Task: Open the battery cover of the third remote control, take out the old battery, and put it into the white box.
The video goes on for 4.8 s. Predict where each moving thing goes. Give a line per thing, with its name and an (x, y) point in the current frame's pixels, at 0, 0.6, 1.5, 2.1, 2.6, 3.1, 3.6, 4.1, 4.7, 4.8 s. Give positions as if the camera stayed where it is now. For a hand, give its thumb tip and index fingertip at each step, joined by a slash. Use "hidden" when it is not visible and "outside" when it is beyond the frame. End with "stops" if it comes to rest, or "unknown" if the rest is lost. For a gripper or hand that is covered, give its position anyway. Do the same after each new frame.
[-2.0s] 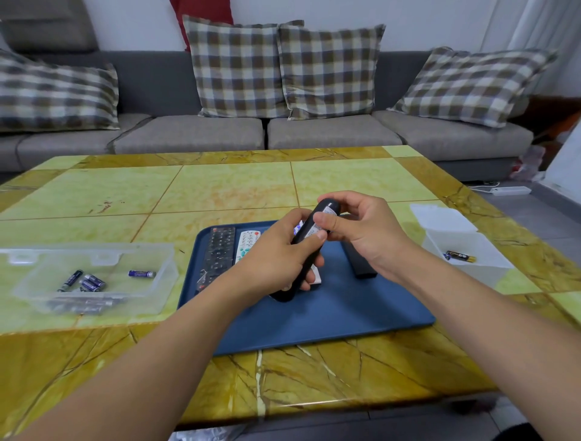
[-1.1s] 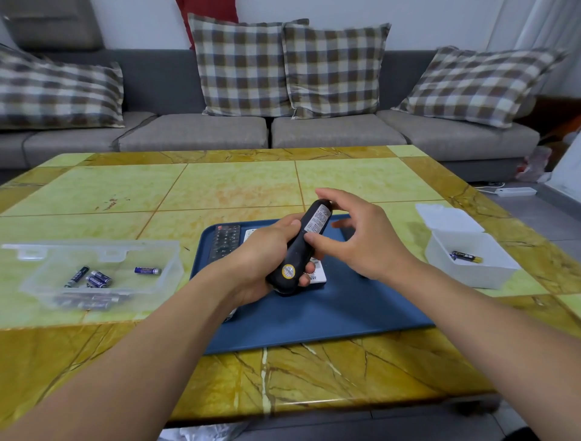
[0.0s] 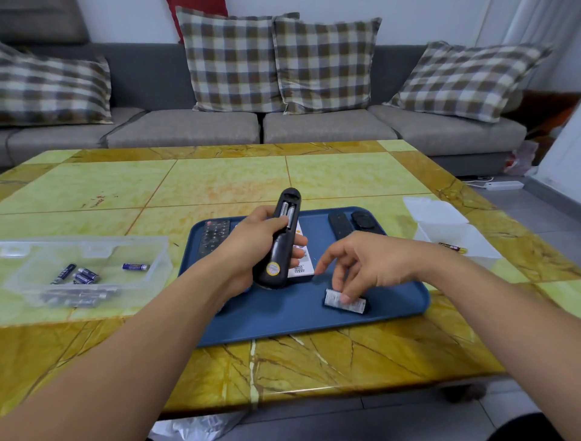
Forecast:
rounded black remote with gray face: (281, 238) (296, 246) (290, 240) (294, 249) (278, 193) (278, 208) (285, 215) (322, 215) (335, 226) (331, 219)
silver battery: (290, 216) (303, 221) (299, 216) hidden hidden hidden hidden hidden hidden hidden
silver battery: (283, 214) (297, 221) (303, 225) (308, 229) (300, 196) (281, 219) (327, 210) (365, 202) (448, 237) hidden
left hand: (286, 216)/(290, 215) (309, 230)/(308, 212) (303, 223)/(306, 202) (313, 210)/(323, 216) (258, 169)/(288, 183) (275, 195)/(294, 201) (289, 203)/(310, 204) (316, 202)/(337, 217) (333, 210)/(348, 223) (333, 204)/(342, 217)
right hand: (344, 304)/(321, 278) (312, 209)/(310, 188) (304, 201)/(310, 193) (312, 187)/(310, 208) (320, 189)/(314, 208) (287, 217)/(294, 202) (287, 208)/(285, 202) (364, 205)/(360, 194) (462, 204)/(448, 207) (463, 187)/(446, 194)

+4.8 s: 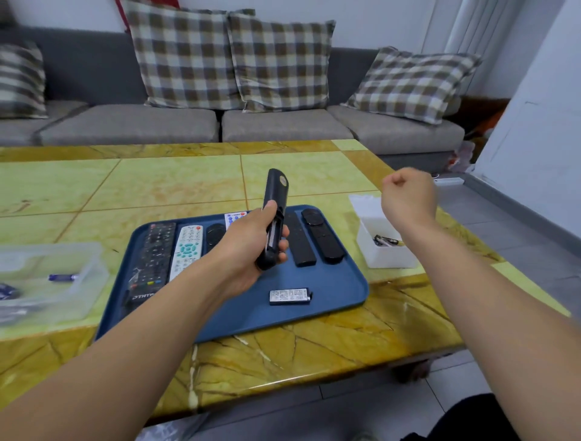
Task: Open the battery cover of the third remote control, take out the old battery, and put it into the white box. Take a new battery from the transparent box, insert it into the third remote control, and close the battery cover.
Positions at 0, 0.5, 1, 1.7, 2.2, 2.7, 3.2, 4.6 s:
rounded black remote with gray face: (273, 217) (38, 191) outside outside outside outside outside outside
purple battery: hidden hidden hidden hidden hidden outside outside (22, 254)
purple battery: hidden hidden hidden hidden hidden outside outside (9, 271)
left hand: (275, 203)/(285, 216) (85, 205)/(72, 202) outside outside outside outside outside (37, 264)/(38, 238)
right hand: (396, 184)/(382, 191) (134, 262)/(106, 281) (59, 286)/(22, 261) (59, 271)/(47, 275) outside/(20, 287) (6, 290)/(42, 287) outside (64, 281)/(71, 283)

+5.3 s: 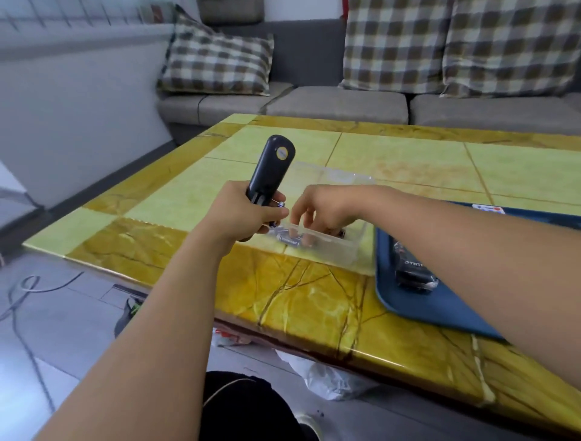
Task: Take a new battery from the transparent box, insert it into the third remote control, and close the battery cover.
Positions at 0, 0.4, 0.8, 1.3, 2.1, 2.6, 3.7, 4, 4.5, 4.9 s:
rounded black remote with gray face: (264, 184) (271, 184) (324, 169) (511, 159) (508, 205) (520, 189) (539, 186) (517, 191) (536, 175) (544, 194)
purple battery: (374, 203) (360, 207) (348, 211) (570, 188) outside (572, 194) hidden hidden (535, 188) (540, 206)
purple battery: (365, 211) (352, 212) (340, 213) (556, 189) hidden hidden hidden hidden hidden hidden
left hand: (285, 211)/(279, 203) (291, 217)/(285, 211) (357, 205)/(353, 191) outside/(553, 174) (549, 191)/(559, 203) (507, 153)/(544, 190) (520, 169)/(575, 193) (504, 165)/(549, 196) (553, 150)/outside (572, 170)/outside
right hand: (308, 239)/(290, 229) (300, 222)/(304, 222) (352, 219)/(358, 223) outside/(574, 174) outside (578, 199)/outside (576, 195)/(556, 195) (547, 216)/(533, 193) outside (542, 241)/(544, 215)

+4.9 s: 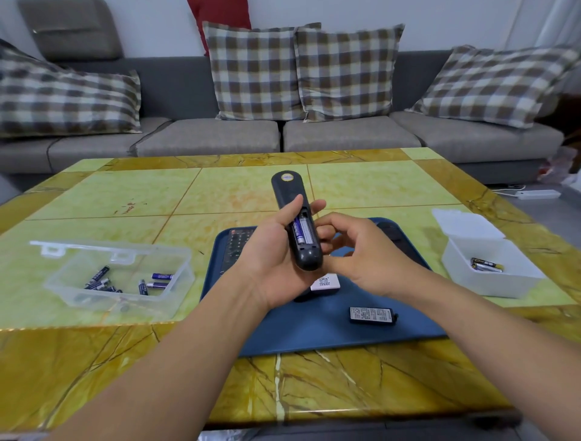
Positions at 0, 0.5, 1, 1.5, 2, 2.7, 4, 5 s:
rounded black remote with gray face: (298, 220) (270, 218) (286, 221) (308, 218) (306, 219) (303, 223) (301, 210) (306, 212)
black battery cover with white label: (372, 316) (372, 316) (372, 316) (372, 316) (372, 316) (372, 316) (330, 224) (324, 226)
purple battery: (298, 231) (274, 233) (284, 232) hidden hidden (301, 231) (301, 228) (308, 228)
purple battery: hidden (320, 224) (309, 227) (312, 226) (313, 233) (308, 231) (308, 225) (314, 229)
left hand: (308, 199)/(328, 208) (282, 201)/(301, 211) (282, 200)/(305, 215) (342, 248)/(326, 217) (337, 268)/(322, 219) (318, 249)/(318, 217) (302, 206)/(317, 196) (290, 193)/(327, 214)
right hand: (305, 259)/(302, 237) (312, 228)/(316, 209) (311, 211)/(310, 207) (316, 237)/(317, 233) (311, 225)/(315, 236) (345, 243)/(342, 252) (322, 223)/(322, 211) (325, 216)/(321, 234)

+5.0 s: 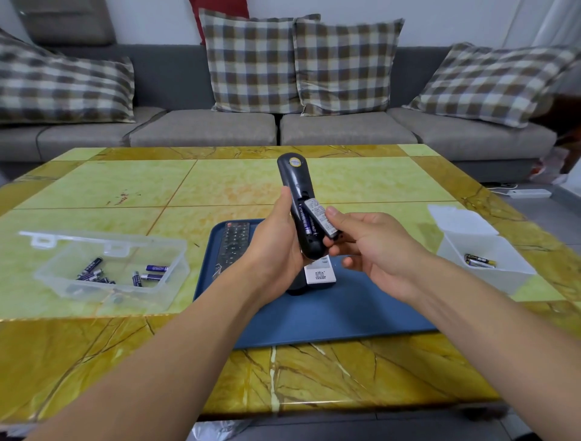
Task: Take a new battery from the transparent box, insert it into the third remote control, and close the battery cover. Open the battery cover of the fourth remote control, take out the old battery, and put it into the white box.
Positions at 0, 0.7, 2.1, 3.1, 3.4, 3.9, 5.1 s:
rounded black remote with gray face: (303, 206) (304, 203) (313, 205) (363, 251) stops
long remote with white face and black back: (319, 268) (319, 268) (319, 268) (313, 243) (309, 243) (320, 232) (328, 254)
small black battery cover: hidden hidden hidden hidden hidden (363, 226) (342, 204)
left hand: (288, 186)/(325, 208) (286, 180)/(323, 201) (326, 232)/(311, 183) (299, 292)/(298, 257) (295, 294)/(295, 253) (254, 163)/(312, 217) (330, 234)/(335, 241)
right hand: (323, 210)/(319, 228) (326, 214)/(327, 228) (325, 213)/(315, 227) (299, 256)/(327, 253) (301, 269)/(319, 253) (357, 206)/(349, 228) (338, 199)/(340, 196)

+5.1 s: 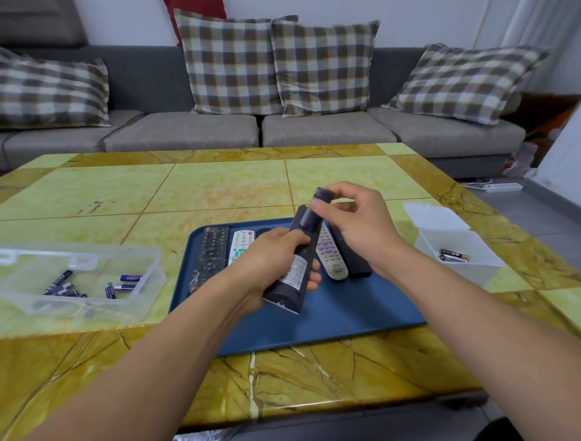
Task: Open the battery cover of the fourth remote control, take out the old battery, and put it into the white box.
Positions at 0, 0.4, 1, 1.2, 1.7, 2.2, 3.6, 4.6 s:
long remote with white face and black back: (298, 257) (277, 257) (294, 270) (296, 269) (289, 269) (296, 258) (266, 190) (283, 197)
small black battery cover: (317, 206) (337, 252) hidden hidden hidden hidden hidden hidden
dark purple battery: hidden (288, 211) (313, 226) (311, 226) (309, 221) (316, 204) (334, 216) (304, 220)
dark purple battery: hidden (282, 210) (309, 225) hidden hidden hidden (274, 224) hidden
left hand: (306, 236)/(312, 243) (289, 219)/(295, 235) (310, 230)/(315, 244) (317, 228)/(313, 246) (311, 225)/(305, 245) (313, 218)/(308, 238) (254, 185)/(288, 197) (275, 193)/(302, 197)
right hand: (313, 201)/(315, 197) (340, 246)/(350, 246) (317, 214)/(322, 195) (317, 208)/(319, 197) (313, 202)/(307, 202) (308, 203)/(314, 198) (290, 220)/(303, 215) (293, 216)/(288, 208)

